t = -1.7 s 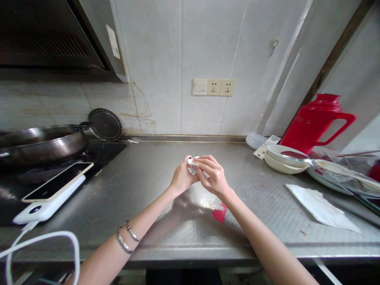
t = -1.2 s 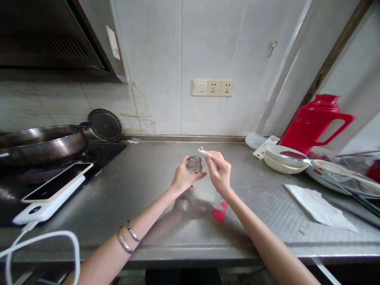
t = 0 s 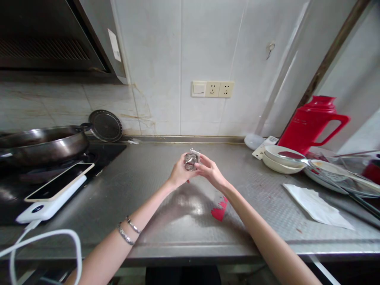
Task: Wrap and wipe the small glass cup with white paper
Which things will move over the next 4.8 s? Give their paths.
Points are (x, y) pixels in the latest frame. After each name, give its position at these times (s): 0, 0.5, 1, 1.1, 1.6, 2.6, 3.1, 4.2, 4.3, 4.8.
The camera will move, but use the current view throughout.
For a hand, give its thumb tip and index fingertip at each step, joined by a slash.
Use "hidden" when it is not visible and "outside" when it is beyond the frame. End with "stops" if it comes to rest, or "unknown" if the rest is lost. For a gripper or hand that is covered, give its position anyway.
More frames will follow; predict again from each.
small glass cup: (191, 162) (194, 161) (192, 163) (191, 163) (197, 171) (193, 165) (190, 163) (190, 162) (191, 163) (192, 166)
small piece of white paper: (195, 153) (200, 153) (201, 160) (199, 158) (197, 156) (200, 153) (194, 159) (188, 166) (195, 154) (192, 158)
left hand: (202, 171)/(193, 154) (202, 183)/(186, 146) (200, 176)/(188, 151) (200, 176)/(188, 152) (202, 186)/(196, 160) (203, 178)/(192, 157) (201, 174)/(190, 157) (199, 172)/(192, 159) (200, 172)/(192, 160) (201, 174)/(195, 162)
right hand: (196, 165)/(192, 153) (197, 162)/(194, 154) (200, 156)/(193, 160) (199, 157)/(195, 160) (202, 159)/(197, 161) (206, 157)/(200, 156) (200, 165)/(192, 164) (196, 169)/(186, 166) (203, 161)/(195, 157) (197, 164)/(191, 164)

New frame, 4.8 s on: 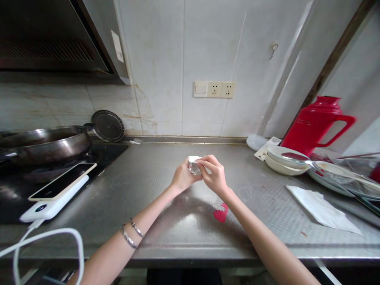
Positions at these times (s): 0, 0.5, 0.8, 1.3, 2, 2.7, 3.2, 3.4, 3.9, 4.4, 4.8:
small glass cup: (195, 167) (190, 161) (196, 165) (194, 164) (195, 166) (198, 169) (191, 164) (191, 164) (197, 171) (194, 171) (195, 167)
small piece of white paper: (195, 159) (193, 164) (206, 153) (199, 154) (200, 157) (199, 156) (194, 160) (199, 149) (193, 157) (192, 165) (205, 155)
left hand: (203, 175)/(197, 163) (199, 170)/(192, 162) (206, 176)/(199, 163) (204, 174)/(199, 160) (203, 180)/(192, 150) (204, 182)/(195, 156) (199, 173)/(189, 156) (199, 175)/(190, 155) (201, 182)/(197, 161) (197, 181)/(200, 166) (201, 178)/(193, 159)
right hand: (200, 165)/(193, 165) (199, 168)/(194, 169) (209, 154)/(206, 156) (197, 170)/(194, 155) (200, 159)/(193, 161) (205, 159)/(199, 158) (200, 166)/(193, 162) (206, 155)/(200, 152) (200, 160)/(194, 164) (199, 170)/(192, 170) (213, 159)/(207, 161)

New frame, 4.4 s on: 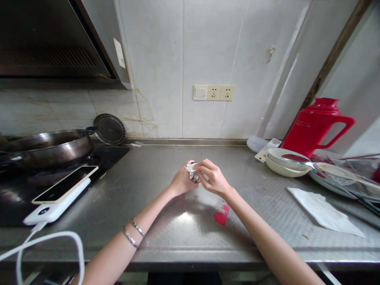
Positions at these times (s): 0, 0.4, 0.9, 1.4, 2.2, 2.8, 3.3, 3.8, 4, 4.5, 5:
small piece of white paper: (191, 167) (204, 157) (192, 165) (197, 162) (194, 166) (192, 164) (189, 167) (192, 166) (204, 155) (194, 158) (197, 158)
left hand: (197, 183)/(200, 168) (201, 180)/(193, 161) (202, 181)/(195, 164) (202, 178)/(196, 165) (203, 174)/(198, 170) (203, 181)/(195, 169) (201, 178)/(197, 174) (201, 176)/(196, 168) (204, 178)/(198, 167) (200, 170)/(198, 168) (201, 184)/(201, 162)
right hand: (199, 172)/(192, 172) (213, 162)/(206, 163) (201, 172)/(193, 166) (205, 168)/(198, 162) (202, 174)/(194, 169) (199, 168)/(192, 164) (197, 175)/(188, 171) (201, 172)/(193, 167) (209, 160)/(205, 158) (197, 180)/(194, 158) (193, 177)/(197, 157)

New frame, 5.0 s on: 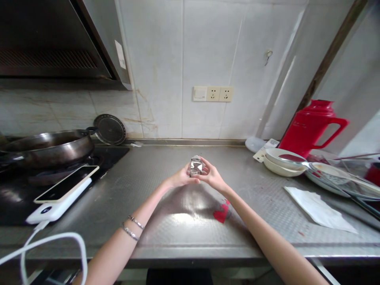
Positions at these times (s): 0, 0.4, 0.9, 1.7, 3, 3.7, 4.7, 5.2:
small piece of white paper: (197, 158) (200, 165) (201, 164) (196, 162) (191, 166) (196, 160) (193, 161) (192, 163)
left hand: (202, 183)/(201, 162) (201, 184)/(193, 157) (203, 184)/(197, 161) (203, 186)/(198, 165) (202, 183)/(197, 165) (203, 178)/(197, 166) (206, 178)/(200, 170) (204, 174)/(202, 172)
right hand: (194, 177)/(197, 157) (194, 173)/(194, 162) (203, 162)/(200, 163) (203, 166)/(197, 163) (199, 172)/(189, 169) (201, 162)/(196, 161) (201, 164)/(194, 162) (202, 169)/(193, 165)

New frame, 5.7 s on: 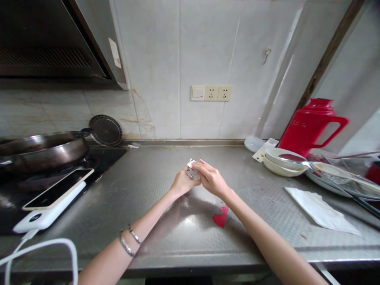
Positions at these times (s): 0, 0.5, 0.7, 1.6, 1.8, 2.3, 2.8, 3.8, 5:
small piece of white paper: (191, 164) (187, 171) (197, 162) (193, 165) (203, 159) (191, 158) (199, 163) (197, 164) (195, 166)
left hand: (201, 181)/(196, 174) (198, 178)/(194, 174) (200, 175)/(195, 172) (199, 170)/(196, 170) (198, 170)/(195, 173) (193, 164)/(196, 172) (202, 190)/(193, 159) (205, 190)/(196, 164) (206, 191)/(199, 171)
right hand: (200, 171)/(190, 166) (196, 179)/(185, 176) (205, 167)/(198, 164) (201, 170)/(195, 167) (210, 160)/(204, 159) (191, 182)/(192, 159) (194, 176)/(195, 160) (203, 166)/(197, 164) (203, 170)/(196, 169)

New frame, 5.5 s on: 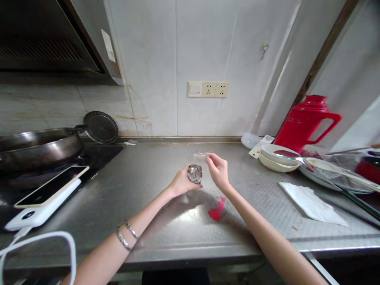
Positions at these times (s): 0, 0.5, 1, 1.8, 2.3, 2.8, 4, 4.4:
small glass cup: (195, 173) (188, 170) (190, 170) (192, 170) (189, 168) (191, 169) (189, 167) (186, 166)
small piece of white paper: (200, 156) (186, 173) (189, 161) (202, 154) (190, 164) (189, 160) stops
left hand: (202, 187)/(196, 169) (196, 179)/(194, 170) (198, 182)/(193, 167) (200, 180)/(194, 168) (199, 175)/(194, 168) (201, 177)/(195, 172) (198, 175)/(192, 175) (195, 172)/(191, 172)
right hand: (206, 159)/(200, 158) (192, 175)/(184, 175) (195, 170)/(187, 165) (208, 156)/(202, 156) (197, 166)/(189, 166) (198, 164)/(191, 160) (196, 168)/(188, 162) (195, 172)/(187, 165)

